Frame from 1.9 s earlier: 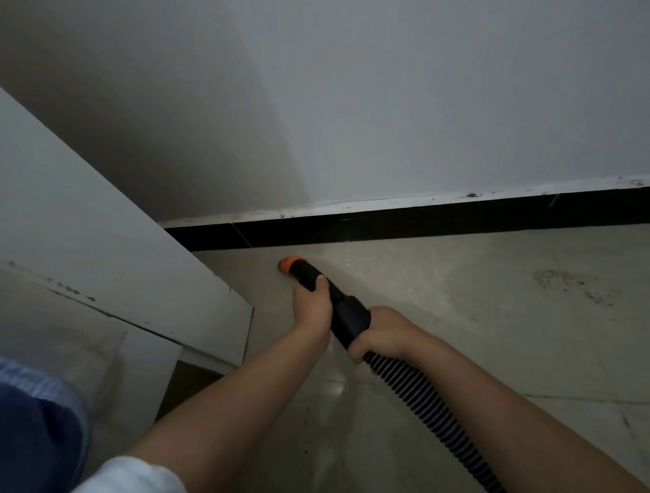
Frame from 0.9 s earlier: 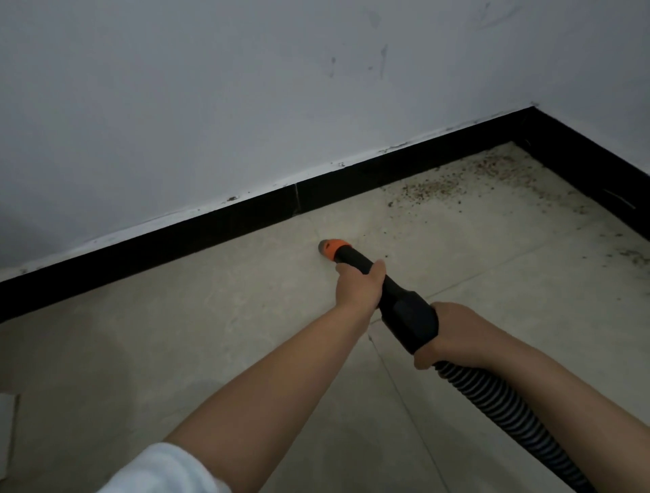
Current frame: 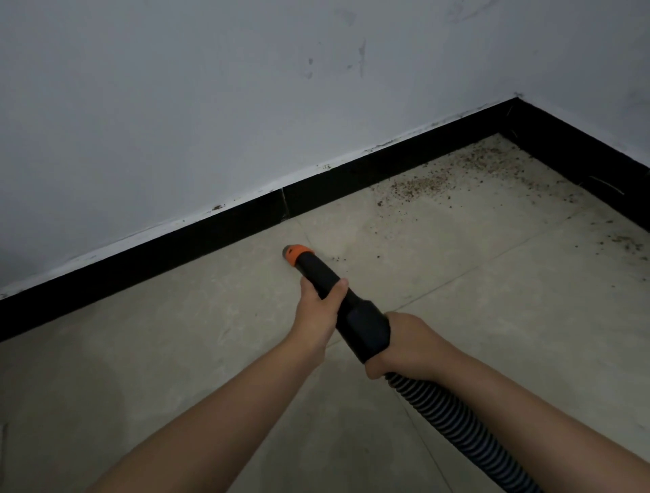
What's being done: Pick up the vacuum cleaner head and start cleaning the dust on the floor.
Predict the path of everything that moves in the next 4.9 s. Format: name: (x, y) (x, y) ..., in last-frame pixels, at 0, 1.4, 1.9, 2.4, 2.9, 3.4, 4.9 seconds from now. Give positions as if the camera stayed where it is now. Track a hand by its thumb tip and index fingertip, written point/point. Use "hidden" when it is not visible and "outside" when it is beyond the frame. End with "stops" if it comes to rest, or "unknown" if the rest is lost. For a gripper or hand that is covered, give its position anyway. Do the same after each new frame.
black vacuum hose handle with orange nozzle: (348, 308) (467, 317) (437, 336) (472, 343) (477, 342) (416, 341) (318, 375)
left hand: (347, 278)/(322, 264) (462, 284)/(414, 268) (427, 300)/(384, 289) (455, 304)/(405, 295) (456, 303)/(406, 298) (395, 307)/(353, 302) (303, 348)/(285, 344)
right hand: (364, 370)/(372, 345) (484, 392)/(493, 363) (470, 410)/(470, 382) (512, 417)/(505, 385) (525, 415)/(513, 382) (461, 407)/(456, 378) (369, 439)/(362, 404)

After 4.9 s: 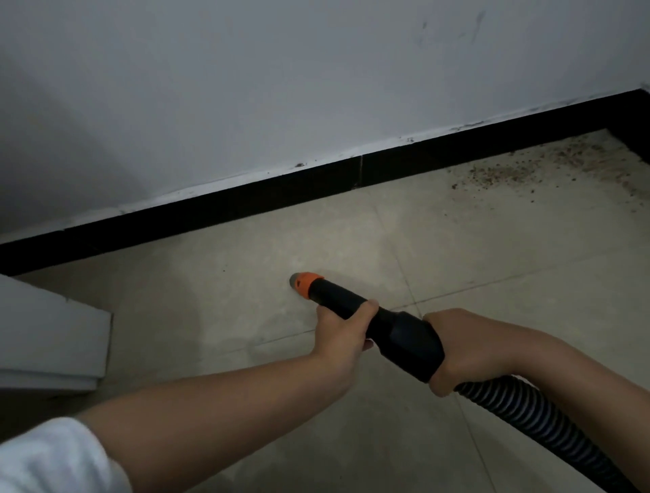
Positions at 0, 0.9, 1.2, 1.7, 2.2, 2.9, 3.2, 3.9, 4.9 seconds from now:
black vacuum hose handle with orange nozzle: (384, 327) (279, 291) (309, 265) (329, 269) (447, 264) (528, 263) (588, 277) (487, 214) (466, 238)
left hand: (372, 302)/(351, 297) (276, 265)/(257, 254) (309, 242)/(299, 240) (329, 243)/(319, 244) (443, 233)/(425, 239) (510, 222)/(483, 216) (562, 233)/(524, 228) (472, 180)/(445, 183) (441, 211)/(417, 216)
right hand: (428, 390)/(425, 359) (289, 347)/(296, 318) (311, 319)/(319, 299) (326, 323)/(340, 299) (447, 299)/(451, 299) (534, 304)/(558, 290) (595, 321)/(610, 309) (477, 238)/(491, 242) (477, 271)/(492, 256)

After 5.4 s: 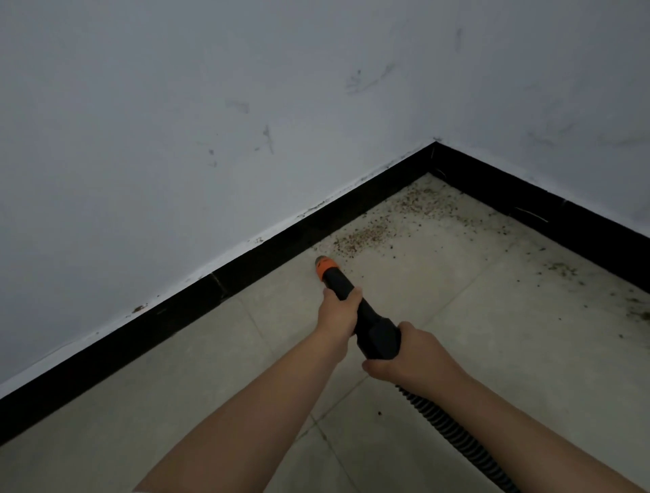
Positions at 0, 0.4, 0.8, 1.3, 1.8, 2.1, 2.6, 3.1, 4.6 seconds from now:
black vacuum hose handle with orange nozzle: (365, 317) (358, 309) (352, 304) (340, 310) (356, 297) (371, 286) (399, 264) (425, 239) (488, 229)
left hand: (360, 284)/(337, 286) (353, 281)/(340, 280) (348, 276)/(337, 272) (332, 280)/(315, 285) (358, 284)/(349, 283) (372, 274)/(364, 273) (400, 249)/(386, 244) (421, 220)/(407, 222) (482, 208)/(464, 206)
right hand: (361, 360)/(385, 342) (353, 346)/(377, 331) (343, 338)/(369, 326) (332, 347)/(356, 330) (348, 331)/(369, 314) (370, 328)/(387, 303) (392, 300)/(413, 280) (424, 280)/(442, 254) (491, 266)/(502, 246)

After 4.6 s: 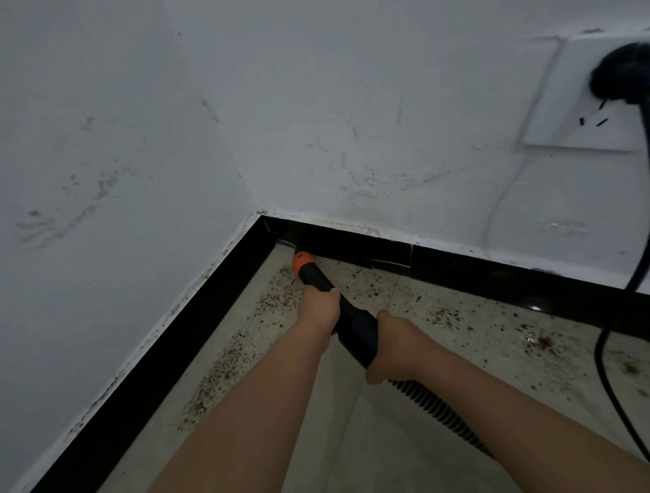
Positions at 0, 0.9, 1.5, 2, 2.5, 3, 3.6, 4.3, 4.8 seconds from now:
black vacuum hose handle with orange nozzle: (347, 315) (427, 343) (296, 393) outside outside outside (227, 453) (241, 429) outside
left hand: (332, 289)/(316, 287) (404, 307)/(371, 299) (275, 348)/(243, 335) outside outside outside (205, 400)/(180, 396) (217, 387)/(193, 383) outside
right hand: (364, 377)/(369, 335) (450, 417)/(455, 364) (322, 484)/(326, 417) outside outside outside outside outside/(265, 479) outside

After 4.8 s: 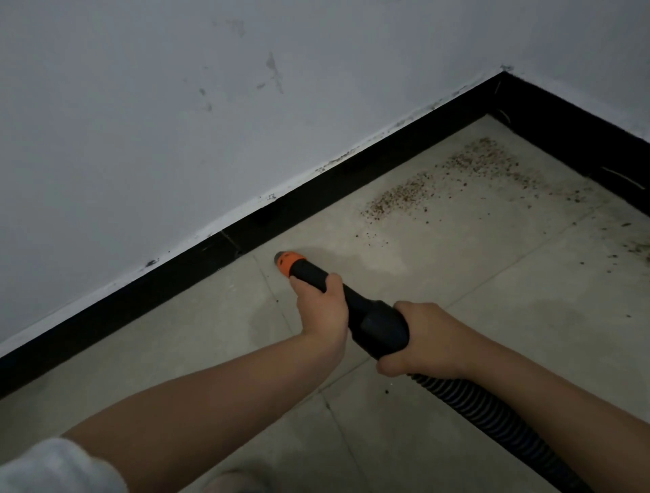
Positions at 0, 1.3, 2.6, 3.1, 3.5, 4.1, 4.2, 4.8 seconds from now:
black vacuum hose handle with orange nozzle: (360, 309) (423, 289) (423, 265) (416, 276) (311, 324) (270, 332) (267, 324) (423, 279)
left hand: (330, 272)/(301, 265) (402, 246)/(363, 236) (404, 226)/(370, 219) (392, 237)/(360, 232) (274, 298)/(236, 307) (241, 305)/(221, 304) (243, 295)/(228, 294) (404, 239)/(379, 234)
right hand: (372, 367)/(388, 338) (418, 344)/(444, 326) (418, 317)/(442, 303) (421, 328)/(438, 310) (340, 374)/(341, 343) (286, 386)/(294, 353) (278, 378)/(290, 344) (424, 334)/(448, 315)

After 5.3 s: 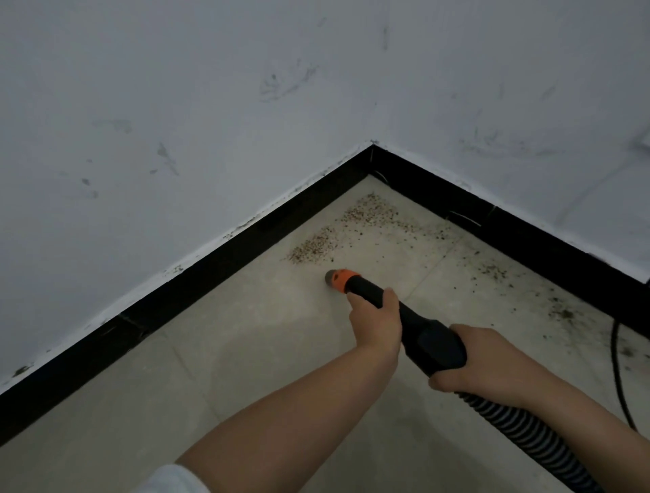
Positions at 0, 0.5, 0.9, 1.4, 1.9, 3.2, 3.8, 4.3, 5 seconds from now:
black vacuum hose handle with orange nozzle: (412, 325) (419, 315) (375, 306) (344, 298) (390, 296) (408, 304) (378, 290) (381, 283) (395, 276)
left hand: (384, 286)/(353, 284) (395, 276)/(363, 273) (355, 271)/(334, 269) (327, 264)/(309, 263) (371, 262)/(358, 261) (390, 266)/(370, 259) (366, 253)/(335, 248) (372, 249)/(351, 243) (386, 241)/(367, 237)
right hand: (420, 382)/(437, 359) (425, 366)/(439, 347) (376, 351)/(394, 333) (345, 342)/(363, 326) (392, 341)/(412, 327) (408, 348)/(427, 331) (376, 331)/(394, 316) (375, 325)/(395, 312) (388, 316)/(407, 303)

